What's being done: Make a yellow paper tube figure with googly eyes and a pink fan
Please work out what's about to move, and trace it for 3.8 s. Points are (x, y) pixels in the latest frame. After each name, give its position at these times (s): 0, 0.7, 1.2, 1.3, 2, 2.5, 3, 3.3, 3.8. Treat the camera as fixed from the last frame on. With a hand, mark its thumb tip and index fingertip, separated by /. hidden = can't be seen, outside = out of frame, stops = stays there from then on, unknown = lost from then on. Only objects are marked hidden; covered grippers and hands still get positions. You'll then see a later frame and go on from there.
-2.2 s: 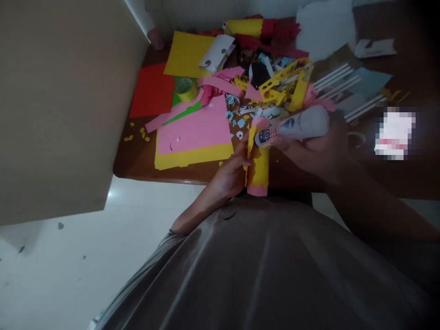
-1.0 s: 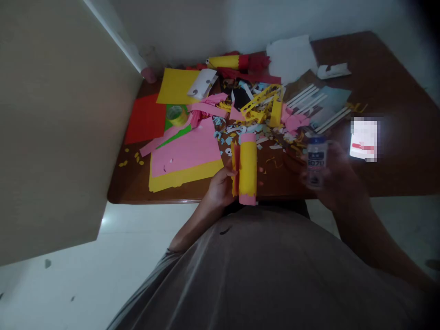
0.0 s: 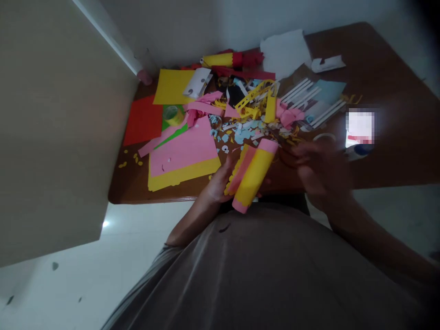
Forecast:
yellow and pink paper tube: (254, 175) (248, 171) (245, 165) (244, 165) (247, 165) (247, 168) (245, 166) stops
left hand: (231, 153)/(259, 155) (204, 148)/(235, 155) (234, 180)/(219, 143) (233, 181)/(219, 144) (216, 161)/(223, 161) (231, 162)/(226, 171) (225, 159)/(221, 164) (222, 156)/(218, 161) (225, 189)/(217, 145)
right hand: (292, 162)/(287, 144) (268, 145)/(264, 149) (269, 148)/(266, 151) (266, 150)/(265, 152) (265, 148)/(267, 150) (263, 150)/(265, 156) (262, 151)/(262, 156) (255, 177)/(257, 155) (258, 169)/(259, 154)

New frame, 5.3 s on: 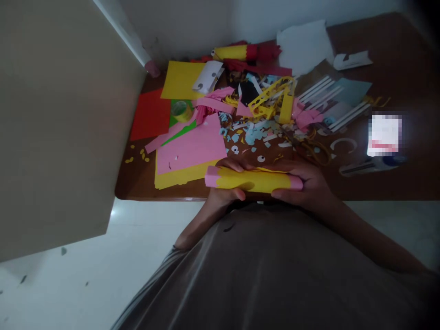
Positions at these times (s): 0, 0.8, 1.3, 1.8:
left hand: (246, 197)/(237, 174) (232, 188)/(227, 171) (232, 192)/(227, 174) (235, 173)/(231, 163)
right hand: (268, 193)/(264, 175) (267, 204)/(256, 173) (265, 205)/(251, 172) (266, 197)/(255, 165)

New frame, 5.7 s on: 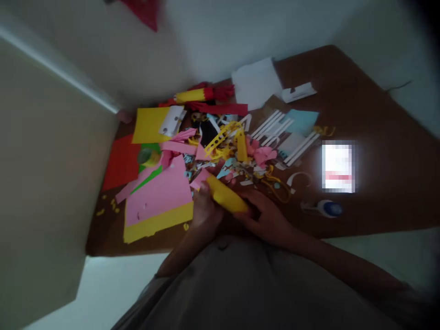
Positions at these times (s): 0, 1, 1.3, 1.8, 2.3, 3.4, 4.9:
yellow and pink paper tube: (225, 195) (194, 226) (204, 225) (205, 216) (209, 216) (207, 207) (197, 204)
right hand: (234, 216)/(233, 195) (196, 254)/(199, 238) (212, 245)/(206, 224) (208, 232)/(198, 199) (200, 210)/(197, 182) (191, 232)/(195, 194) (217, 220)/(217, 183)

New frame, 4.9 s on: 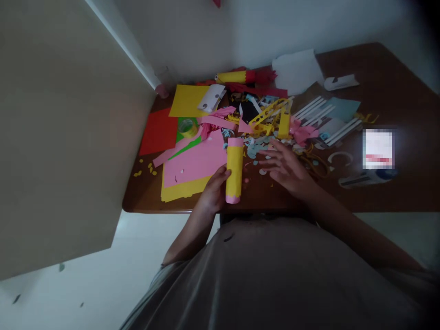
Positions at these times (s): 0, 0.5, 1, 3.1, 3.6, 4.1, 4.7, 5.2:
yellow and pink paper tube: (234, 171) (235, 171) (224, 162) (236, 170) (236, 170) (236, 170) (239, 163) (243, 155)
left hand: (232, 171)/(237, 165) (231, 170)/(237, 165) (226, 171)/(221, 158) unknown
right hand: (269, 173)/(271, 142) (271, 173)/(271, 146) (279, 168)/(277, 146) unknown

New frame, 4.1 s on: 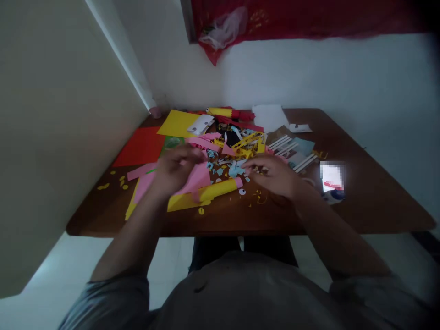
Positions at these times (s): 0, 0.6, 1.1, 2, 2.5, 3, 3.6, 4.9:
yellow and pink paper tube: (217, 190) (222, 182) (226, 174) (229, 184) (231, 184) (234, 186) (228, 186) (228, 197)
clear glue bottle with blue cap: (330, 198) (330, 198) (330, 198) (330, 198) (309, 191) (291, 185) hidden (269, 162)
left hand: (196, 158)/(202, 163) (216, 190)/(217, 179) (216, 179)/(224, 168) (220, 193)/(232, 173) (230, 197)/(233, 177) (234, 196)/(236, 179) (235, 195)/(235, 178) (237, 203)/(243, 183)

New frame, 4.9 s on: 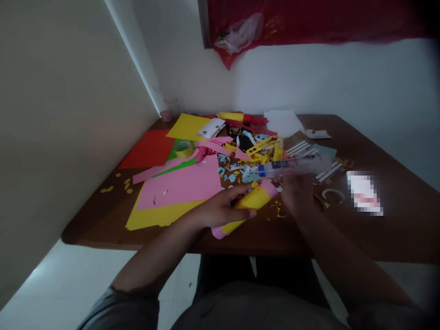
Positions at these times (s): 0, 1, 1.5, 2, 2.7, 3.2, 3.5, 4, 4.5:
yellow and pink paper tube: (246, 207) (229, 180) (230, 182) (232, 182) (239, 180) (244, 184) stops
clear glue bottle with blue cap: (292, 168) (302, 154) (291, 166) (292, 166) (302, 164) stops
left hand: (258, 215)/(262, 191) (237, 177)/(233, 167) (240, 180)/(235, 168) (241, 182)/(237, 168) (244, 192)/(240, 169) (244, 198)/(250, 172) (242, 196)/(252, 172) (240, 192)/(252, 174) (243, 196)/(252, 174)
right hand: (284, 164)/(279, 172) (290, 157)/(307, 145) (285, 170)/(291, 163) (282, 170)/(289, 164) (269, 184)/(273, 162) (259, 184)/(255, 168) (258, 183)/(256, 167) (255, 182)/(254, 170) (255, 182)/(255, 172)

